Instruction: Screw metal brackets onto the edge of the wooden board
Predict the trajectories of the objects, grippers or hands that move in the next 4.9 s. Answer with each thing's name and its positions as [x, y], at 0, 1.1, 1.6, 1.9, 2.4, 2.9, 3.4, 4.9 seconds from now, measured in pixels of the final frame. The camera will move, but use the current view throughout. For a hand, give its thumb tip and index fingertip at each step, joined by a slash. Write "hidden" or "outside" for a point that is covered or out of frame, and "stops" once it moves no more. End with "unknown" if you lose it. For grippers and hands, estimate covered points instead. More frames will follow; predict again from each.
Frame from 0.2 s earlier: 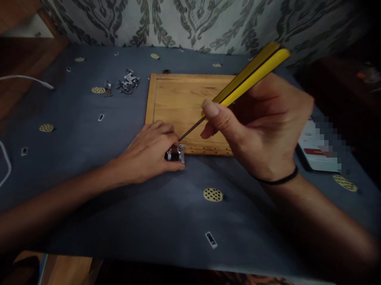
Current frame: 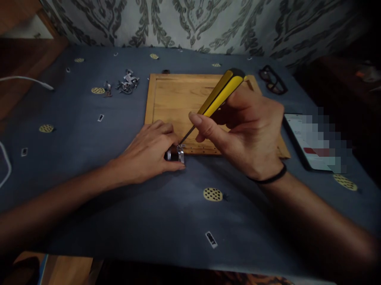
yellow and black screwdriver: [215, 100] [213, 108] [247, 85] [215, 104] [210, 107] [265, 80] [218, 102] [220, 102]
right hand: [182, 119]/[207, 125] [188, 130]/[189, 123] [198, 99]/[217, 119] [180, 121]/[203, 128] [179, 128]/[191, 121] [207, 93]/[220, 115] [186, 118]/[205, 128] [182, 118]/[209, 125]

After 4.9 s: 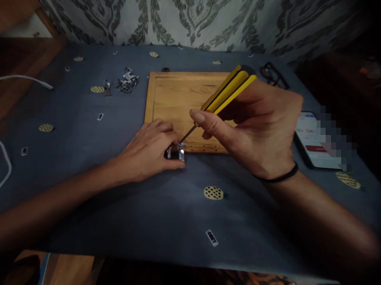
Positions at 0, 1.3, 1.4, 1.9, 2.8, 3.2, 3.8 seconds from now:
yellow and black screwdriver: [221, 97] [214, 104] [213, 105] [227, 96] [212, 105] [210, 107] [230, 95]
right hand: [182, 115]/[210, 122] [184, 127]/[204, 125] [181, 126]/[206, 125] [184, 119]/[213, 116] [183, 127]/[193, 113] [189, 130]/[196, 126] [189, 112]/[223, 120]

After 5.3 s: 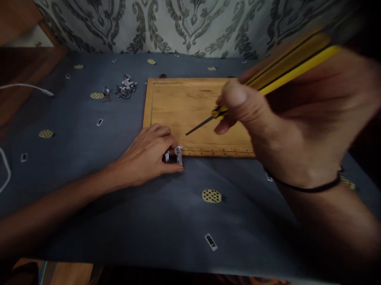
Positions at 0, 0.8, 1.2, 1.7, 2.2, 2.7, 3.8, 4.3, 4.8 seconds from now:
yellow and black screwdriver: [266, 82] [215, 108] [209, 121] [204, 117] [280, 73] [212, 109] [271, 74] [214, 108] [206, 115]
right hand: [211, 97]/[231, 112] [183, 118]/[198, 125] [180, 139]/[196, 138] [186, 139]/[194, 137] [216, 91]/[229, 118] [179, 123]/[207, 129] [216, 86]/[235, 111] [180, 122]/[198, 128] [177, 130]/[191, 131]

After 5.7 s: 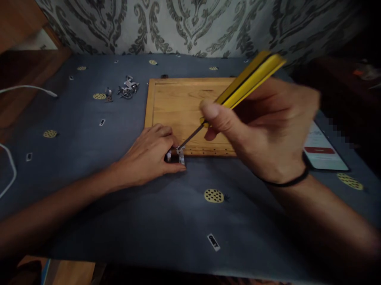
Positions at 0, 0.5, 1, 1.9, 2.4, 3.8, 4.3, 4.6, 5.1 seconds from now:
yellow and black screwdriver: [237, 93] [215, 106] [207, 112] [213, 118] [217, 113] [208, 123] [207, 116] [210, 114] [217, 110]
right hand: [187, 108]/[210, 122] [180, 125]/[201, 129] [176, 132]/[193, 128] [183, 122]/[202, 129] [180, 122]/[203, 129] [174, 137]/[196, 140] [179, 134]/[201, 135] unknown

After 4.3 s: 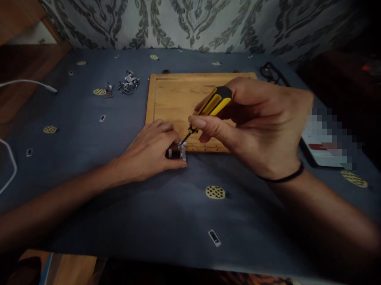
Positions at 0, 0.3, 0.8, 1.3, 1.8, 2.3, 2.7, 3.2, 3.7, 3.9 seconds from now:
yellow and black screwdriver: [209, 108] [213, 105] [220, 100] [215, 105] [214, 104] [206, 112] [203, 110] [253, 84] [217, 103] [216, 104]

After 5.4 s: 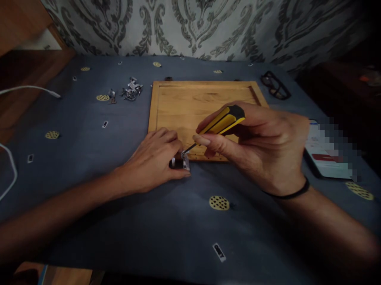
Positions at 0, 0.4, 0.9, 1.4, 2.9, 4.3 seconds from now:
yellow and black screwdriver: [218, 126] [219, 124] [219, 124] [242, 113] [225, 117] [215, 117]
right hand: [188, 140]/[203, 138] [186, 139]/[205, 139] [186, 135]/[204, 138] [212, 111]/[222, 129] [208, 113]/[210, 125] [204, 165]/[187, 157]

